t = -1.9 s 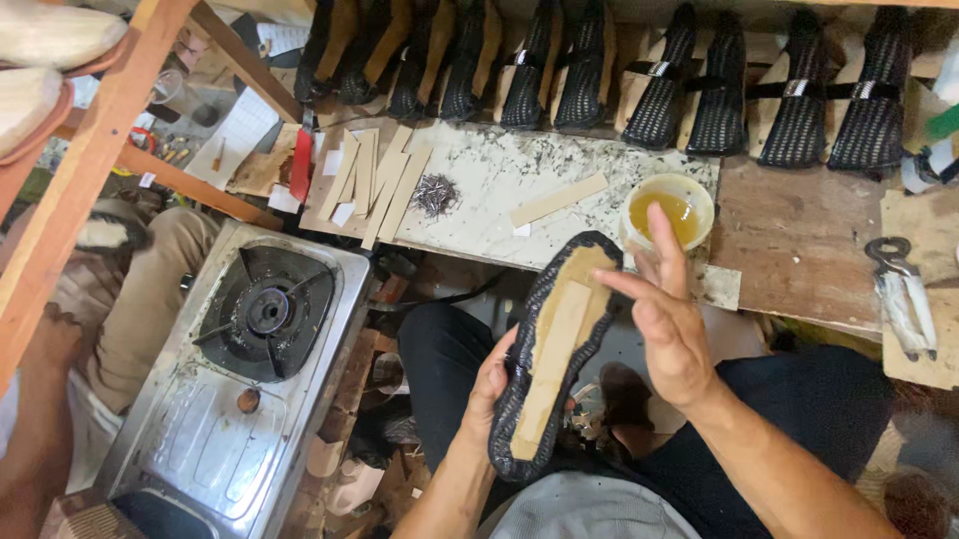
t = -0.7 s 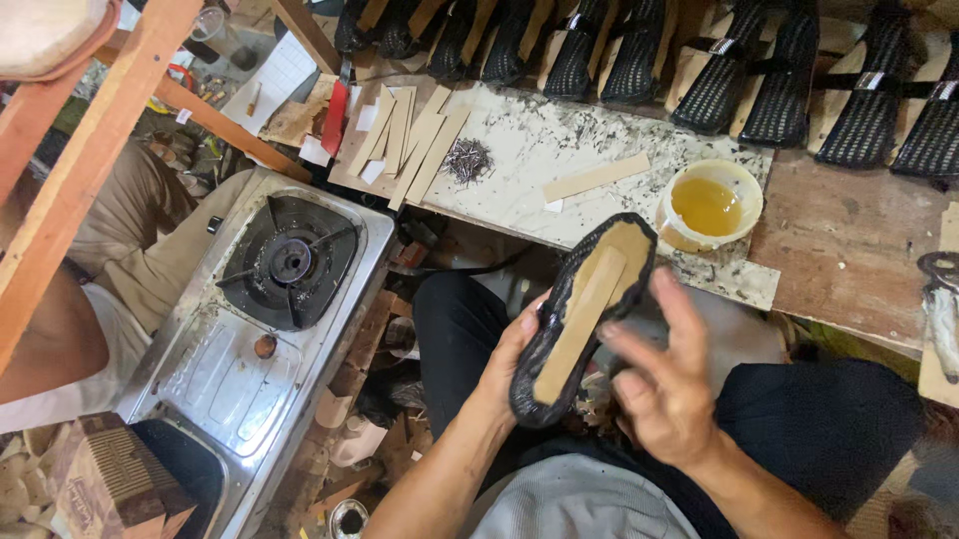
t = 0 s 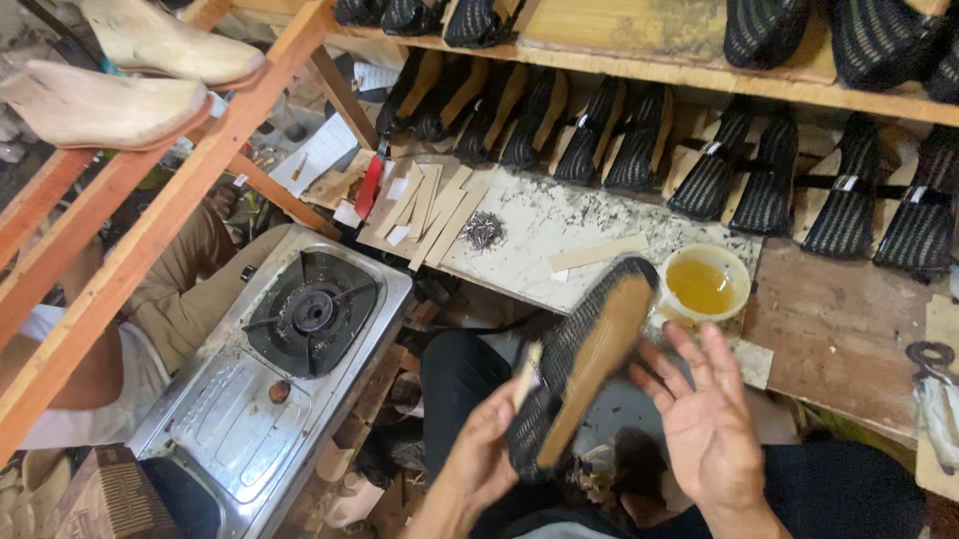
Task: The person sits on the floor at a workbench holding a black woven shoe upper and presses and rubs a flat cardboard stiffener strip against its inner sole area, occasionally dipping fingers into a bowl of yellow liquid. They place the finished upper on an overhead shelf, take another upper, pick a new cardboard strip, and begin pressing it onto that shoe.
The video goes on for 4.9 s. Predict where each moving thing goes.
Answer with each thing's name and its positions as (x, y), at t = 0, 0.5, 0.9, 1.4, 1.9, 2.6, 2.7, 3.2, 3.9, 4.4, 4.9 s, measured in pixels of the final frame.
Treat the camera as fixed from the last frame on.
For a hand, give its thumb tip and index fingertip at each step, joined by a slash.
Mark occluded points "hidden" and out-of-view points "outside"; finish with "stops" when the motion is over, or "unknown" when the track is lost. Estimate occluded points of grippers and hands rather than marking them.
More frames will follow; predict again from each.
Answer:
black woven shoe on a last: (581, 367) (563, 15) outside outside outside stops
left hand: (505, 406)/(549, 373) (494, 91)/(529, 67) (513, 13)/(565, 41) outside/(558, 23) (567, 344)/(590, 352) (609, 422)/(612, 420) (610, 429)/(611, 424) (603, 470)/(606, 447) (600, 490)/(612, 473) (611, 479)/(624, 465) (602, 455)/(604, 440)
right hand: (712, 392)/(708, 323) (599, 444)/(596, 406) (601, 430)/(597, 404) (586, 436)/(579, 414) (600, 463)/(602, 438) (621, 483)/(633, 464) (632, 470)/(642, 448) (630, 446)/(643, 415) (606, 429)/(613, 409) (605, 426)/(622, 399) (607, 416)/(627, 393)

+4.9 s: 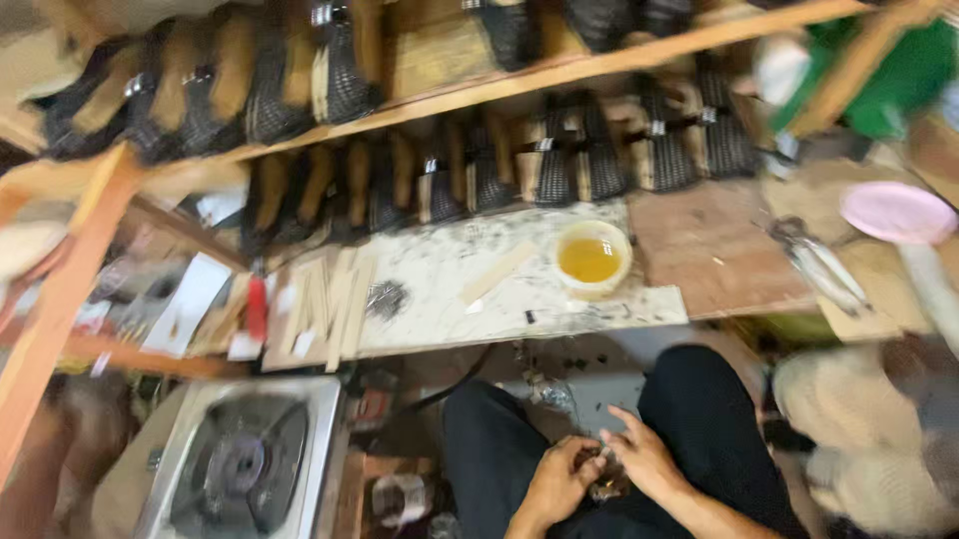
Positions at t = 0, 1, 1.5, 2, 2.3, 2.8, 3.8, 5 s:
black woven shoe on a last: (508, 27) (466, 12) (561, 449) (579, 476) (580, 460) (536, 481) (553, 439) (522, 448)
left hand: (599, 459)/(595, 443) (427, 37)/(457, 23) (542, 466)/(535, 409) (560, 502)/(547, 425) (574, 494)/(541, 418) (505, 495)/(514, 427) (521, 441)/(521, 386) (483, 460)/(499, 409)
right hand: (584, 418)/(591, 387) (594, 418)/(594, 389) (617, 394)/(614, 345) (585, 445)/(566, 393) (592, 451)/(589, 395) (586, 308)/(596, 269) (609, 460)/(582, 433) (575, 301)/(585, 256)

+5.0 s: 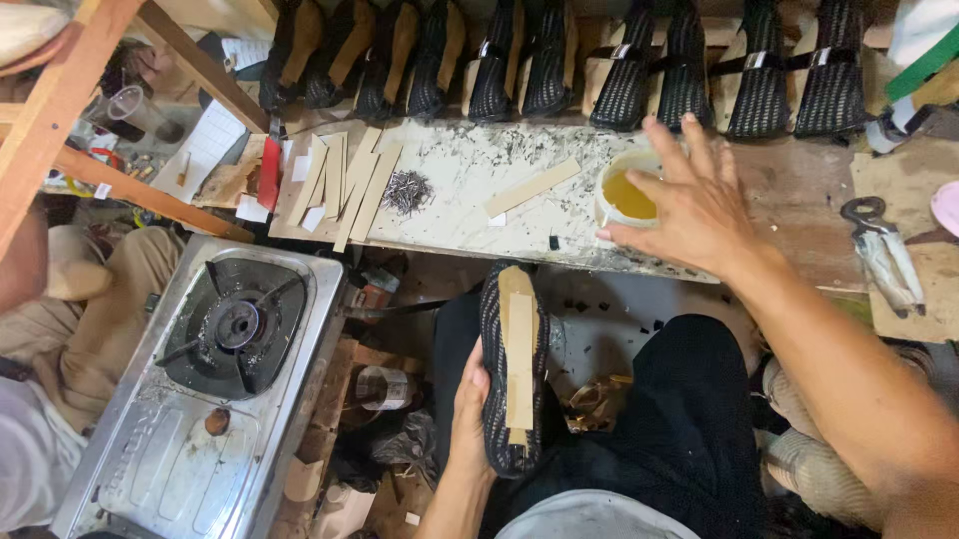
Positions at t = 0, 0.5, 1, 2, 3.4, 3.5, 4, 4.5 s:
black woven shoe on a last: (512, 368) (527, 338) (570, 330) (516, 354) (568, 353) (567, 353) (544, 356) (512, 404)
left hand: (475, 370)/(499, 327) (502, 350)/(498, 304) (542, 345)/(535, 295) (489, 354)/(498, 317) (537, 341)/(562, 314) (537, 341)/(562, 314) (498, 346)/(538, 318) (466, 368)/(506, 329)
right hand: (605, 237)/(629, 191) (610, 339)/(604, 346) (580, 446)/(560, 413) (636, 221)/(659, 223) (568, 463)/(551, 434) (569, 468)/(552, 439) (615, 409)/(598, 386) (613, 229)/(637, 203)

